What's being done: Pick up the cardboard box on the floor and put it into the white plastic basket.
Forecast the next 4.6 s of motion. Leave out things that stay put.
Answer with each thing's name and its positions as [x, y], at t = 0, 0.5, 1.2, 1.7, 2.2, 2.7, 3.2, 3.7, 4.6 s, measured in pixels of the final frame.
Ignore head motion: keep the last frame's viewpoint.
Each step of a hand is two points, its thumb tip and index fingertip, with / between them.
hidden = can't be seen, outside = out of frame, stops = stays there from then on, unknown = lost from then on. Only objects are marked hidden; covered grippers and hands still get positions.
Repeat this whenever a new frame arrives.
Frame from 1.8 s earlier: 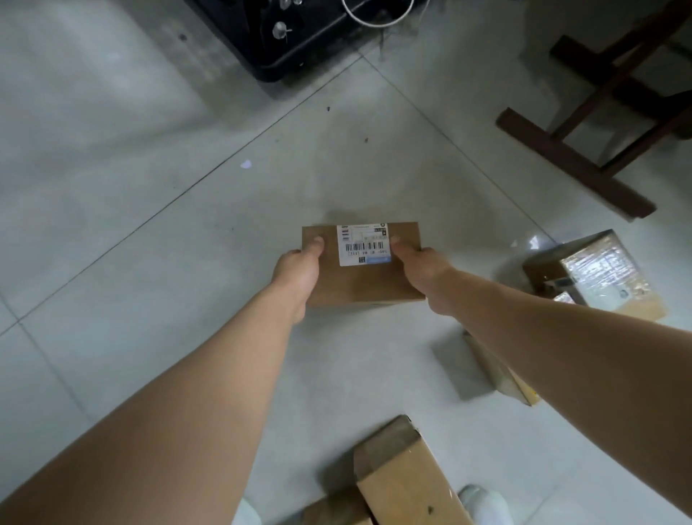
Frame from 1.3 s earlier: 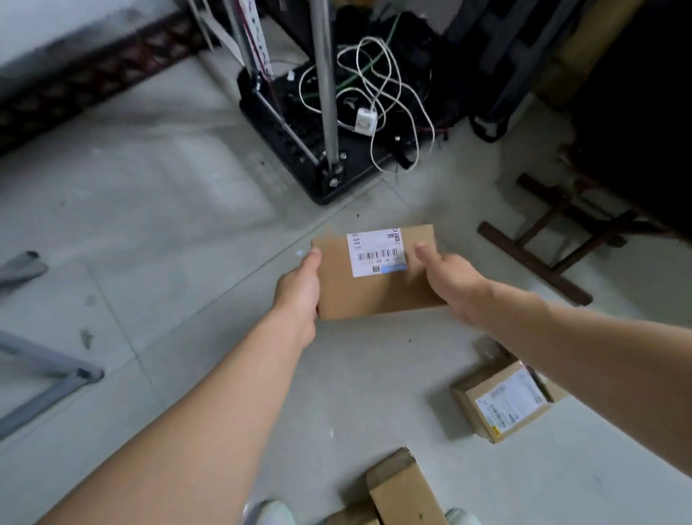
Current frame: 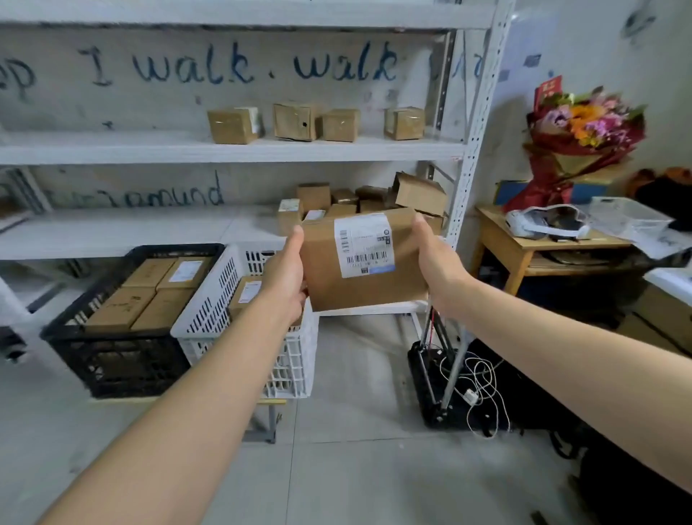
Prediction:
flat cardboard box with white and blue label: [362, 260] [214, 254] [143, 234] [206, 241] [225, 287] [238, 320] [239, 316] [220, 274] hidden
left hand: [299, 225]/[314, 242] [181, 291]/[186, 268] [121, 251]/[128, 255] [184, 254]/[187, 264] unknown
right hand: [414, 213]/[400, 241] [275, 213]/[286, 240] [207, 219]/[211, 225] [241, 231]/[244, 233] unknown

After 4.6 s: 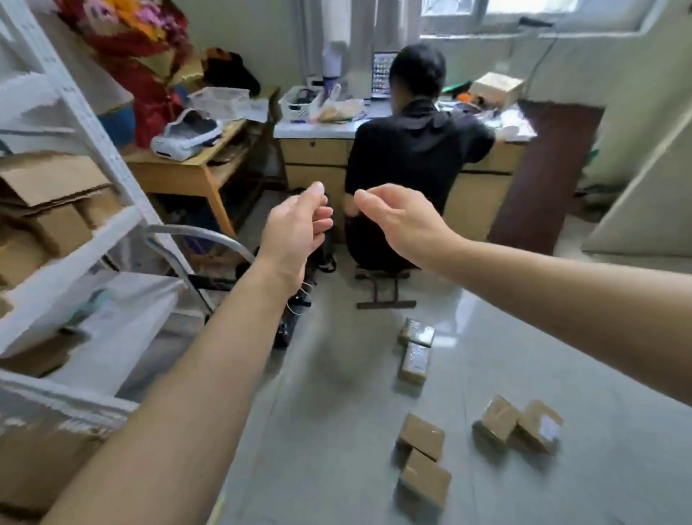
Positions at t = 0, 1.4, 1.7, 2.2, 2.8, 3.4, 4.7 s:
taped cardboard box with side label: [497, 419] [497, 419] [497, 419] [497, 419] [497, 419] [493, 403] [513, 209]
left hand: [320, 187]/[333, 203] [449, 228]/[456, 242] [449, 245]/[460, 255] [471, 321]/[481, 327] [484, 400]/[488, 405] [470, 396]/[476, 400] [458, 197]/[444, 213]
right hand: [356, 189]/[353, 200] [486, 214]/[485, 232] [477, 236]/[476, 251] [493, 310]/[493, 321] [497, 376]/[500, 384] [492, 381]/[497, 394] [520, 145]/[486, 174]

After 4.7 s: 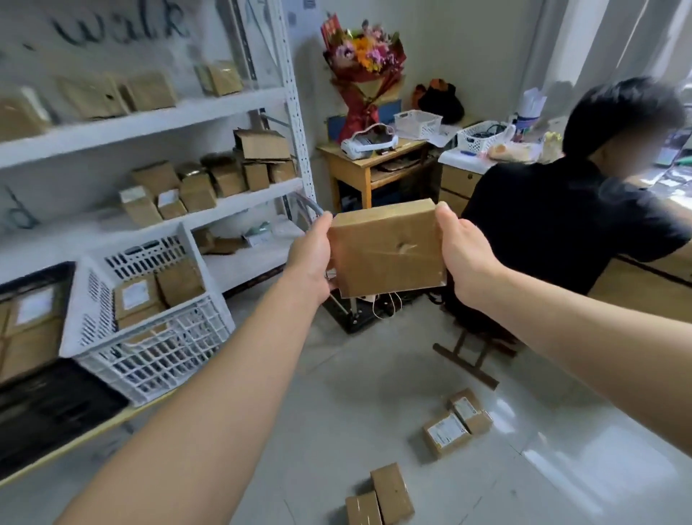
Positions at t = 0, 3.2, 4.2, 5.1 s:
taped cardboard box with side label: [387, 249] [178, 299] [175, 300] [180, 304]
left hand: [330, 214]/[339, 228] [160, 311]/[162, 306] [156, 309]/[153, 307] [159, 319]/[160, 318]
right hand: [442, 202]/[433, 224] [195, 294]/[198, 295] [203, 283]/[206, 288] [207, 286]/[208, 291]

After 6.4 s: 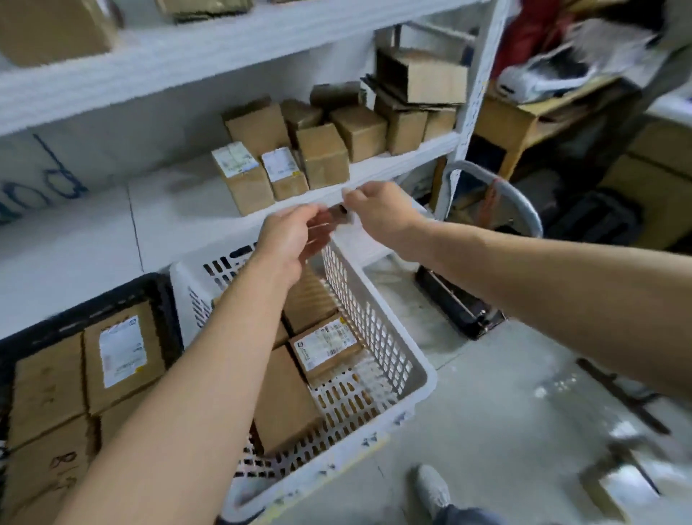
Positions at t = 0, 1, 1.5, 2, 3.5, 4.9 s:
cardboard box with large white label: [622, 489] [622, 489] [622, 489] [622, 489] [641, 414] outside
left hand: [320, 209]/[329, 208] outside outside [685, 474]/outside [618, 399]/[629, 409] unknown
right hand: [347, 187]/[348, 212] outside outside outside [680, 395]/[675, 418] outside

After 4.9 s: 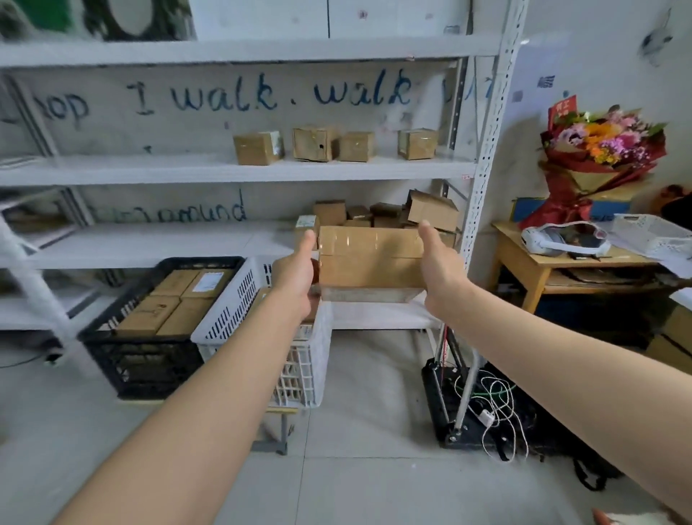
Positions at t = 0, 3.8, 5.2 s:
cardboard box with large white label: [371, 263] [270, 322] hidden
left hand: [312, 230]/[320, 254] [267, 289]/[270, 290] [373, 502]/[350, 518]
right hand: [423, 223]/[418, 241] [288, 285]/[285, 284] outside

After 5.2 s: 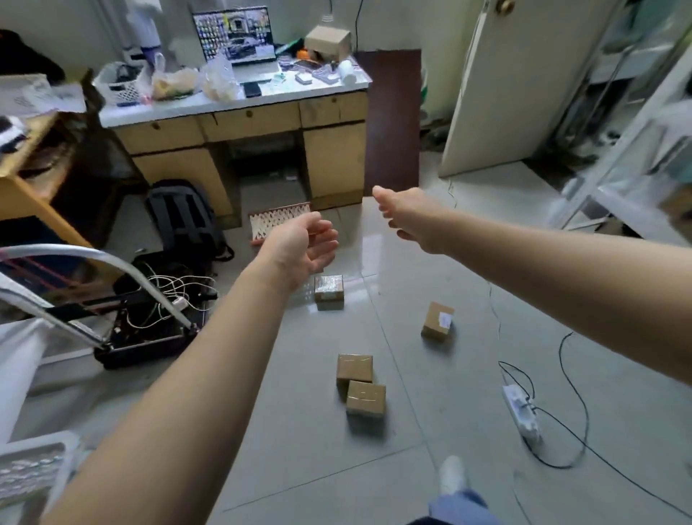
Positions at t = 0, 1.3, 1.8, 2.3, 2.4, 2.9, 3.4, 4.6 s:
cardboard box with small white and yellow label: [438, 322] [438, 322] [438, 322] [438, 320] [438, 316] [417, 237] [371, 131] outside
left hand: [319, 218]/[330, 229] [440, 228]/[447, 230] [432, 298]/[435, 301] [429, 318]/[431, 324] [426, 313]/[428, 318] [400, 229]/[403, 231] [346, 119]/[356, 120] unknown
right hand: [372, 187]/[382, 207] [454, 207]/[464, 222] [447, 276]/[454, 284] [438, 302]/[442, 309] [437, 298]/[442, 307] [425, 215]/[428, 226] [382, 100]/[378, 121] outside

